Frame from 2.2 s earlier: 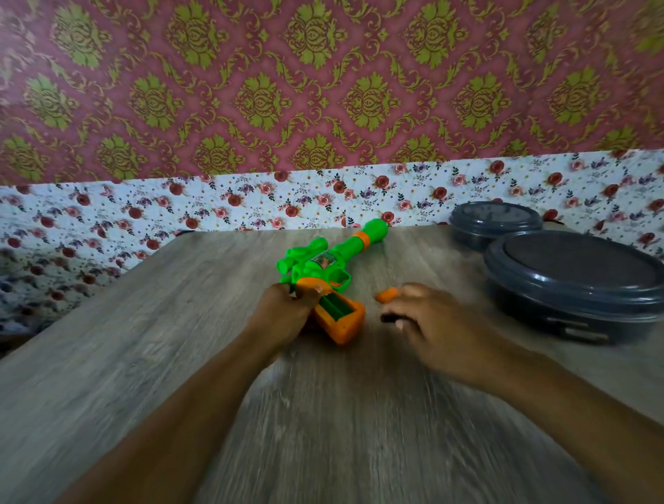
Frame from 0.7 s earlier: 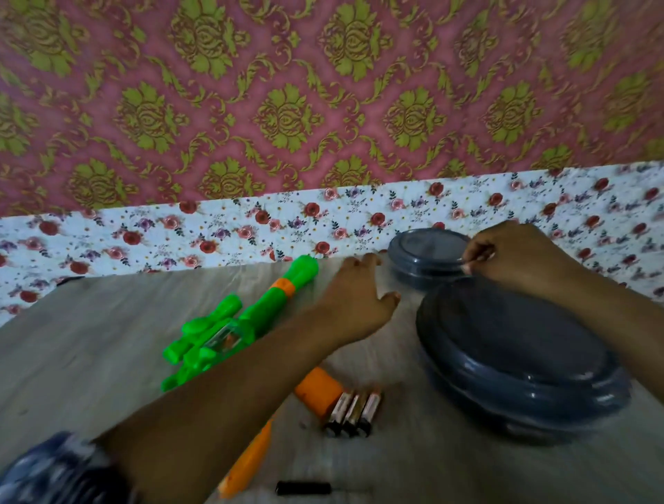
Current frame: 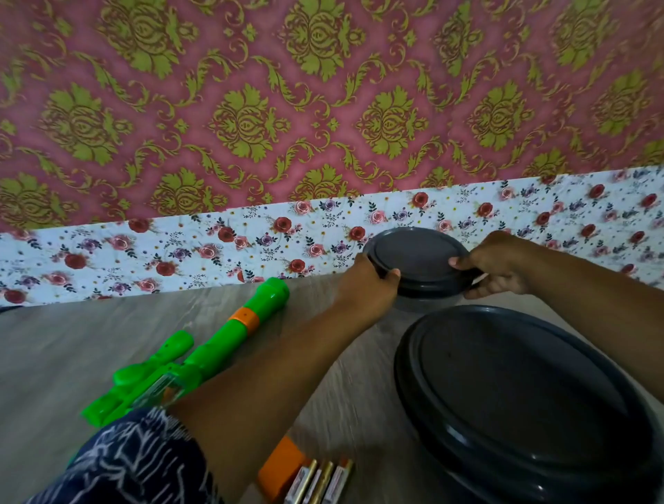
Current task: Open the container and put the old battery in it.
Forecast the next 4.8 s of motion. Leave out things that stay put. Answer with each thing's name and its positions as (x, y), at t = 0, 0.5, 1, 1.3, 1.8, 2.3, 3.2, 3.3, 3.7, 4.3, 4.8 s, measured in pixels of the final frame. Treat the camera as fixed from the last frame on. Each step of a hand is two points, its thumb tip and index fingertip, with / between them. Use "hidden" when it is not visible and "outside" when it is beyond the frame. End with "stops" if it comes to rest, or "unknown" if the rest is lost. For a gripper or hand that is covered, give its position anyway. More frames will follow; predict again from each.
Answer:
small clear round container: (420, 291) (314, 363) outside outside outside outside outside outside outside stops
small dark round lid: (418, 258) (317, 292) outside outside outside outside outside outside outside outside outside
left hand: (398, 264)/(386, 255) (228, 294)/(235, 290) outside outside outside outside outside outside outside outside outside
right hand: (447, 267)/(456, 270) (380, 271)/(380, 261) outside outside outside outside outside outside outside/(59, 311) outside/(11, 379) outside/(32, 476)

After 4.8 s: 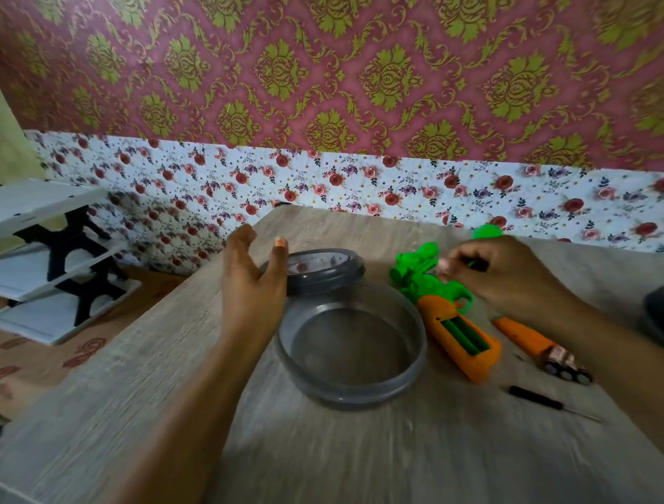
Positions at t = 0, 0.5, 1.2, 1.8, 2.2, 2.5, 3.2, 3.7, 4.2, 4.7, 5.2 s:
small clear round container: (351, 345) (351, 345) (351, 345) (351, 345) (351, 345) (351, 345) (351, 345) (351, 345) (349, 363) stops
small dark round lid: (314, 270) (319, 268) (319, 268) (319, 268) (319, 268) (319, 268) (317, 268) (346, 318) (350, 318) (347, 323) (347, 324)
AA battery: (554, 361) (554, 361) (556, 354) (374, 308) (329, 338) (325, 337) (337, 346) hidden hidden hidden hidden
pair of AA batteries: (576, 369) (576, 369) (583, 361) (444, 300) (357, 337) (355, 338) (371, 351) hidden hidden hidden hidden
left hand: (280, 235)/(253, 221) (545, 333)/(553, 280) (563, 366)/(590, 325) (390, 337)/(388, 298) (339, 353)/(342, 326) (339, 342)/(340, 320) (261, 259)/(275, 284) (306, 328)/(295, 290) (310, 261)/(291, 269) (310, 267)/(313, 296) (312, 268)/(318, 299)
right hand: (434, 260)/(439, 277) (581, 336)/(577, 308) (553, 368)/(568, 336) (425, 315)/(427, 288) (339, 351)/(358, 321) (337, 345)/(357, 320) (349, 262)/(360, 257) (402, 331)/(397, 291) (382, 258)/(398, 285) (374, 267)/(395, 282) (373, 263)/(393, 278)

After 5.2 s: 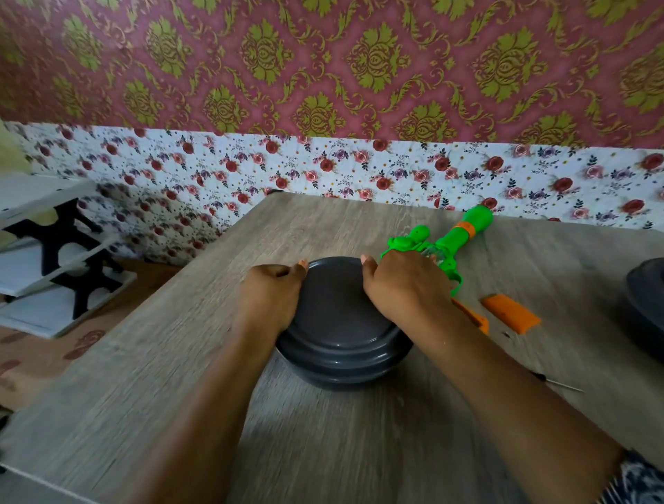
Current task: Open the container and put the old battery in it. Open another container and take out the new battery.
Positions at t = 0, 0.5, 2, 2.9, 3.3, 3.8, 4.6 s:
small clear round container: (343, 349) (323, 330) (653, 212) (649, 245) (656, 243) stops
small dark round lid: (341, 309) (323, 298) outside (659, 223) stops
large clear round container: (647, 327) (647, 327) (647, 327) (647, 327) outside outside outside
large dark round lid: (648, 291) (648, 291) (648, 291) (648, 291) outside outside outside
left hand: (305, 255)/(312, 285) (287, 243)/(296, 258) (633, 179)/(616, 190) (627, 212)/(612, 221) outside/(663, 271) outside outside
right hand: (365, 248)/(386, 262) (356, 239)/(382, 272) outside outside outside outside outside

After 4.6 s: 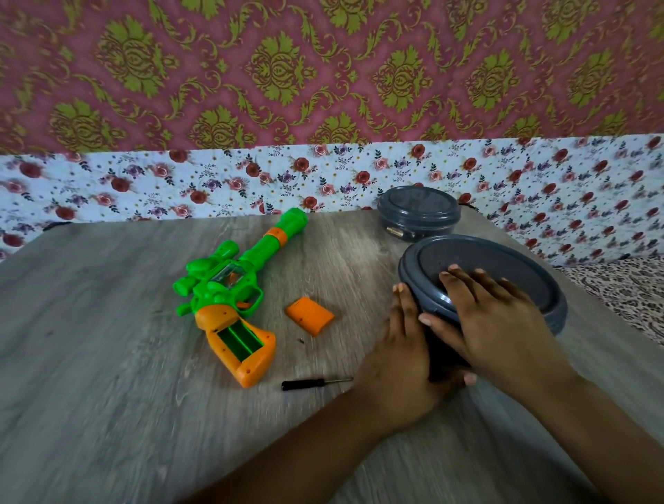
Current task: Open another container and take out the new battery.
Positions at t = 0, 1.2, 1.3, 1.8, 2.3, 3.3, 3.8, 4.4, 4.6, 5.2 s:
large dark round lid: (481, 281) (481, 261) (484, 258) (470, 248) (476, 250) stops
AA battery: hidden hidden hidden hidden hidden hidden hidden (421, 312) (415, 310) (395, 303)
AA battery: hidden hidden hidden hidden hidden hidden hidden (459, 307) (464, 296) (468, 292)
AA battery: hidden hidden hidden hidden hidden hidden hidden (477, 307) (484, 294) (490, 295)
left hand: (491, 382)/(421, 283) (476, 367)/(390, 269) (475, 366)/(392, 268) (474, 363)/(388, 267) (476, 366)/(390, 265) (472, 368)/(392, 266) (472, 368)/(392, 265) (455, 299)/(413, 257) (443, 276)/(432, 268) (421, 305)/(418, 285)
right hand: (422, 303)/(456, 303) (446, 272)/(442, 232) (457, 264)/(450, 231) (437, 258)/(440, 233) (476, 309)/(469, 306) (485, 343)/(470, 345) (465, 320)/(450, 327) (457, 316)/(461, 312) (454, 305)/(467, 301) (462, 292)/(467, 286)

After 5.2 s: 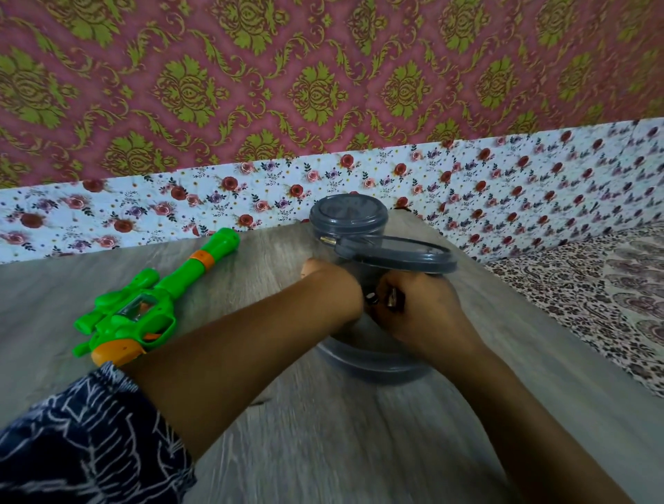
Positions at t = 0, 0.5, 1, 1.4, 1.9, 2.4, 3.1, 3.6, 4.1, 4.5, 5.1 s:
large clear round container: (382, 330) (382, 330) (382, 330) (382, 330) (382, 330) (382, 330) (373, 341) (375, 346) (378, 343) (389, 340) (386, 340)
large dark round lid: (395, 253) (395, 253) (395, 253) (395, 253) (395, 253) (393, 252) (385, 286) (378, 296) (380, 296) (390, 296) (387, 302)
AA battery: (287, 318) (261, 314) (233, 375) (232, 376) (237, 378) stops
AA battery: (372, 297) (341, 284) (255, 360) (248, 370) (248, 387) hidden hidden hidden hidden hidden (254, 391)
AA battery: (393, 298) (359, 283) (302, 334) (263, 369) (262, 379) hidden hidden hidden hidden hidden (266, 376)
left hand: (336, 315)/(338, 294) (287, 341)/(291, 279) (245, 387)/(252, 334) (254, 382)/(251, 333) (255, 387)/(256, 340) (343, 352)/(311, 278) (366, 354)/(306, 266) (353, 367)/(343, 282) (328, 368)/(338, 309) (343, 295)/(320, 255) (326, 253)/(321, 257)
right hand: (366, 298)/(372, 291) (330, 295)/(336, 278) (250, 356)/(253, 346) (247, 384)/(246, 357) (254, 379)/(246, 364) (376, 278)/(386, 223) (382, 352)/(385, 308) (365, 401)/(368, 279) (364, 390)/(358, 288) (409, 247)/(419, 266) (414, 248)/(416, 270)

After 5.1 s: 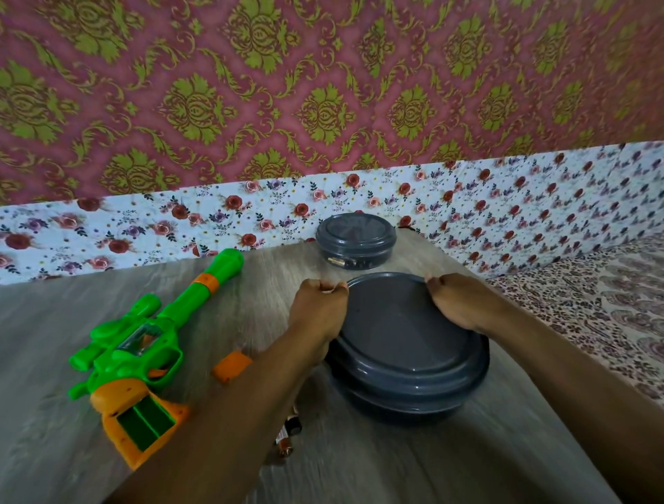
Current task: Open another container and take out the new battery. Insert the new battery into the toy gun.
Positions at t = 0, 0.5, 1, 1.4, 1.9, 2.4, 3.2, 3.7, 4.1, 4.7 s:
green and orange toy gun: (141, 342) (141, 342) (141, 342) (141, 342) (142, 343) (145, 339) (158, 307) (158, 295) (165, 293) (187, 276)
large clear round container: (407, 369) (409, 361) (427, 327) (438, 318) stops
large dark round lid: (406, 328) (410, 323) (426, 291) (435, 286) stops
AA battery: (293, 420) (293, 420) (293, 420) (293, 420) (288, 415) (296, 404) (300, 335) (163, 334) (157, 366) (155, 371)
left hand: (344, 278)/(336, 282) (347, 280)/(355, 296) (374, 295)/(366, 297) (262, 323)/(245, 292) (161, 392)/(125, 401) (166, 379)/(135, 416) (147, 338)/(156, 343) (99, 338)/(136, 334) (107, 333)/(139, 339) (122, 333)/(159, 329)
right hand: (433, 272)/(434, 294) (436, 271)/(443, 292) (474, 261)/(491, 282) (289, 305)/(296, 315) (283, 421)/(271, 399) (302, 427)/(277, 388) (300, 361)/(286, 323) (166, 336)/(168, 315) (149, 371)/(165, 349) (165, 381)/(147, 345)

